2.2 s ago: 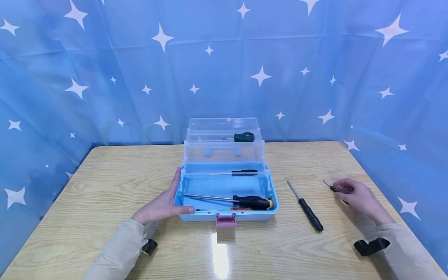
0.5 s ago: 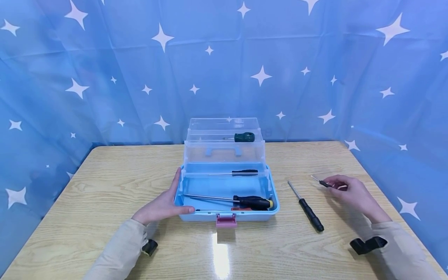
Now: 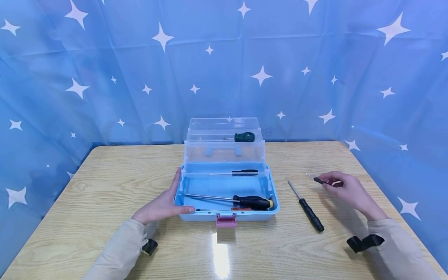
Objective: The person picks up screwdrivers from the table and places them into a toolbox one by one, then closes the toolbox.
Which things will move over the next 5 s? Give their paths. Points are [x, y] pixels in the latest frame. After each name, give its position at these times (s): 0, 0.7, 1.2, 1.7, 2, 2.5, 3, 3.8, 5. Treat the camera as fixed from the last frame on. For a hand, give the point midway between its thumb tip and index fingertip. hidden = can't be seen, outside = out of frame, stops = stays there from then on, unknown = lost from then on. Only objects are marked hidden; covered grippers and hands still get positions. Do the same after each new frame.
small black screwdriver: [318, 180] [311, 173] [305, 167] [300, 160] [294, 157] [289, 154] [284, 148] [271, 140] [255, 128]
right hand: [327, 182] [319, 174] [312, 167] [306, 160] [301, 157] [297, 154] [292, 148] [280, 140] [262, 128]

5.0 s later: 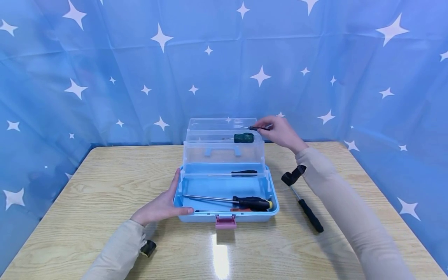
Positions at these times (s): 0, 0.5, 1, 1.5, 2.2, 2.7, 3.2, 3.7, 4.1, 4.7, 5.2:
small black screwdriver: [254, 128] [245, 126] [240, 128] hidden hidden hidden hidden hidden hidden hidden hidden
right hand: [262, 129] [252, 126] [248, 127] [251, 127] [263, 133] [270, 139] [277, 147] [292, 156] [299, 166] [304, 183] [305, 192]

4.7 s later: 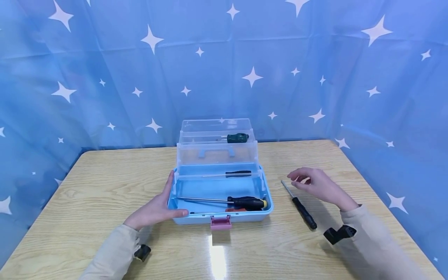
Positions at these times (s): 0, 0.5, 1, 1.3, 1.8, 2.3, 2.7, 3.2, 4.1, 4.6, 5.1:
medium black-handled screwdriver: [299, 205] [299, 205] [299, 205] [299, 205] [297, 199] [295, 189] [295, 184] [295, 174] [289, 168] [285, 164] [279, 161]
right hand: [297, 181] [298, 190] [301, 196] [302, 203] [301, 199] [302, 191] [302, 186] [304, 177] [297, 170] [294, 166] [288, 163]

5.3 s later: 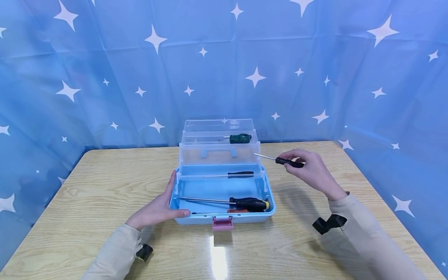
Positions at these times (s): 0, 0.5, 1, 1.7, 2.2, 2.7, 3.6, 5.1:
medium black-handled screwdriver: [279, 160] [266, 155] [255, 152] [240, 155] [231, 159] [229, 168] stops
right hand: [288, 162] [275, 155] [265, 152] [250, 155] [241, 158] [256, 157] [273, 161] [275, 170]

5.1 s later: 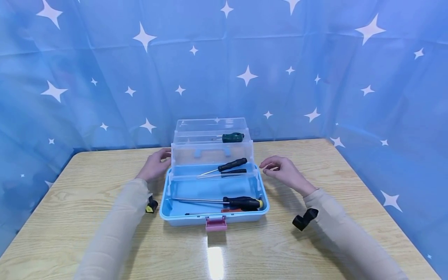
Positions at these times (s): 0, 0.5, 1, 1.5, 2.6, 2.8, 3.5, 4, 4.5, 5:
right hand: [268, 169] [266, 164] [257, 150] [255, 149] [255, 150] [255, 150] [255, 143] [258, 140] [261, 138] [266, 140]

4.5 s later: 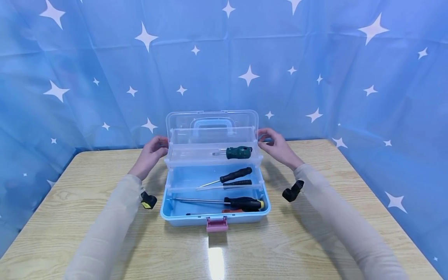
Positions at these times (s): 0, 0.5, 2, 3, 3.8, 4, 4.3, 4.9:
blue toolbox with clear lid: [214, 176] [214, 176] [216, 179] [220, 168] [223, 158] stops
left hand: [173, 145] [170, 143] [173, 162] [184, 168] [195, 149] [197, 147] stops
right hand: [262, 138] [267, 141] [271, 158] [269, 164] [269, 175] [258, 187] [242, 191] [238, 184]

